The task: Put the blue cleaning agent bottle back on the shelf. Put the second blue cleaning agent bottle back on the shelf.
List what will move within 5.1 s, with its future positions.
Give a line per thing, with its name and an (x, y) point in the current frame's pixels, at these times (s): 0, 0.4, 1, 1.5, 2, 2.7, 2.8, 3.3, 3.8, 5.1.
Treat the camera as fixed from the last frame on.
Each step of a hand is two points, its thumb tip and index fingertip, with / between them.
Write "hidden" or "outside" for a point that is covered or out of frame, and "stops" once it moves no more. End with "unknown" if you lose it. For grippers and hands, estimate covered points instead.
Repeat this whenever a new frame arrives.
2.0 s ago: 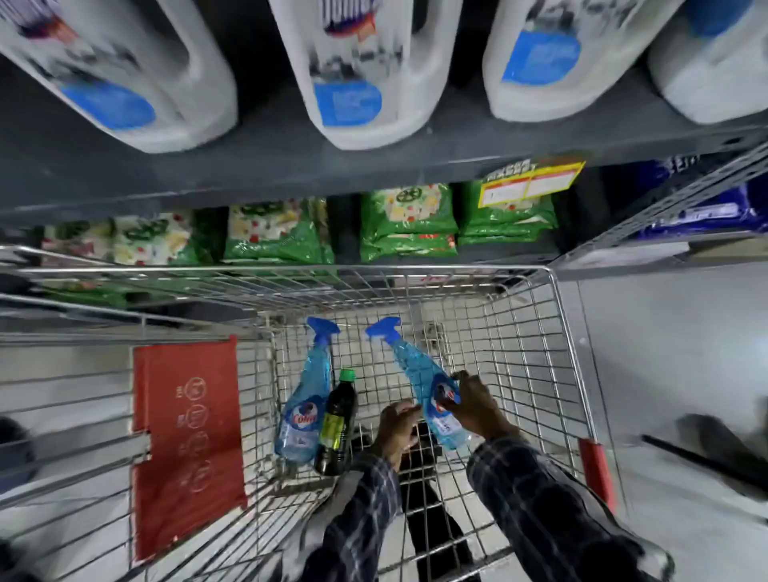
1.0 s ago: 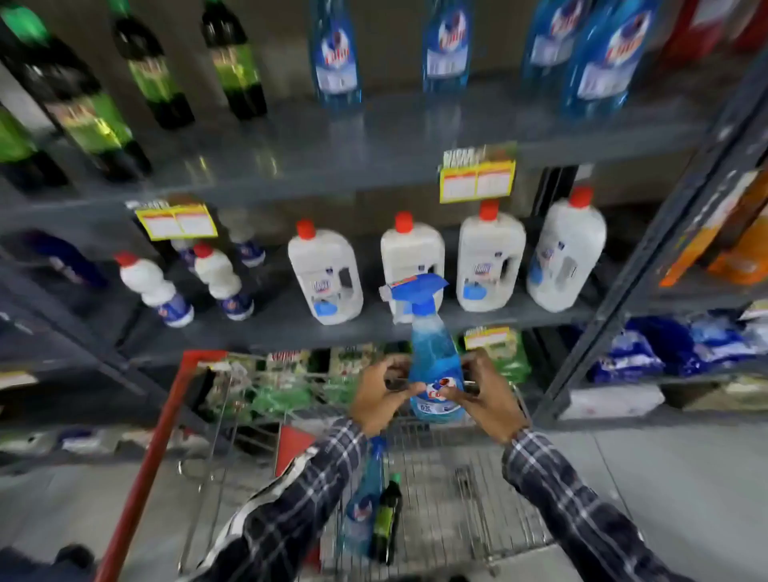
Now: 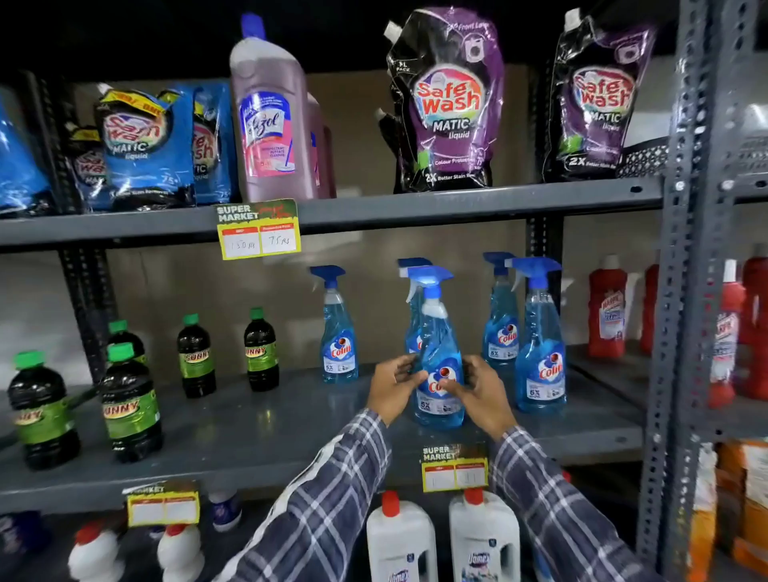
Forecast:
blue Colin spray bottle: outside outside outside outside outside outside outside (328, 454) (328, 370) (331, 361)
left hand: (422, 382)/(416, 363) (422, 373)/(419, 357) outside outside outside outside outside (314, 468)/(317, 433) (318, 371)/(314, 356) (300, 541)/(301, 525)
right hand: (439, 384)/(451, 366) (435, 381)/(450, 360) outside outside outside outside outside (346, 497)/(345, 465) (341, 393)/(345, 372) (381, 530)/(375, 525)

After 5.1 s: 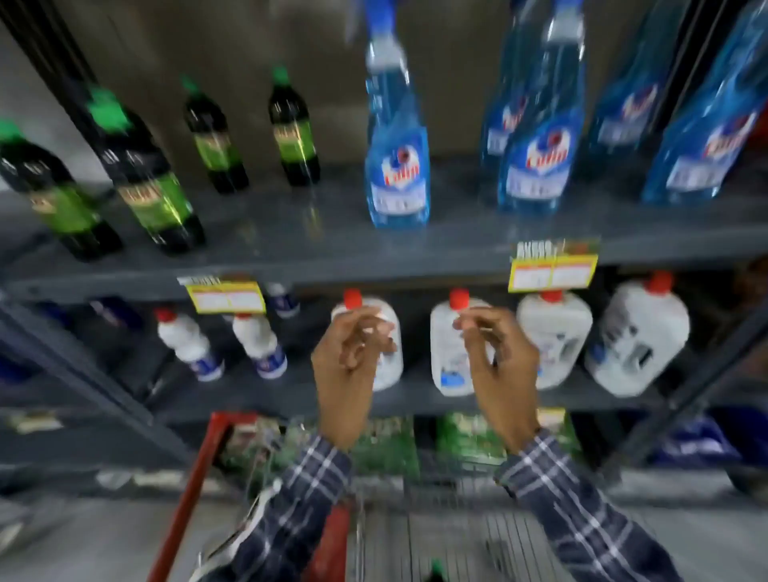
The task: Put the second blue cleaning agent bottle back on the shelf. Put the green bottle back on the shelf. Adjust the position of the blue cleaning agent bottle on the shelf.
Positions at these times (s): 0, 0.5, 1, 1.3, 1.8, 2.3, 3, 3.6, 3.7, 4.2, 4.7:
dark bottle with green cap and label: (436, 572) outside outside (430, 581) (395, 354) (279, 176) (267, 172) (268, 174) (269, 173) (259, 172) (259, 172)
right hand: (469, 323)/(462, 318) outside outside outside/(439, 571) (404, 382)/(401, 350) (285, 186)/(281, 151) (278, 208)/(285, 175) (280, 222)/(280, 192) (278, 221)/(281, 191) (350, 190)/(350, 166) (409, 208)/(424, 180)

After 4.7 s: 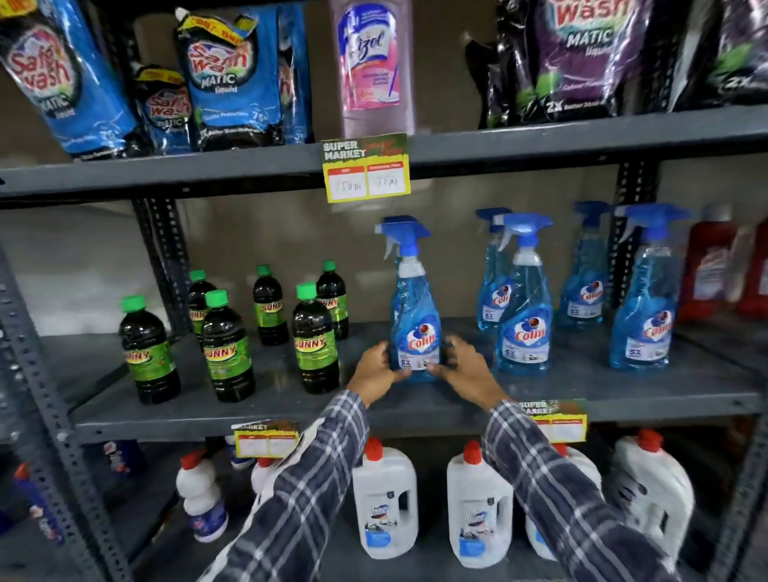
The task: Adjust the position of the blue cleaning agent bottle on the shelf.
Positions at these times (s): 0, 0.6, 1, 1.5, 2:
left hand: (409, 377)/(402, 353) (404, 380)/(400, 354) (423, 368)/(417, 354) (508, 363)/(502, 343) (519, 365)/(499, 347)
right hand: (428, 371)/(439, 349) (425, 373)/(437, 352) (472, 352)/(475, 335) (530, 355)/(543, 340) (540, 354)/(541, 345)

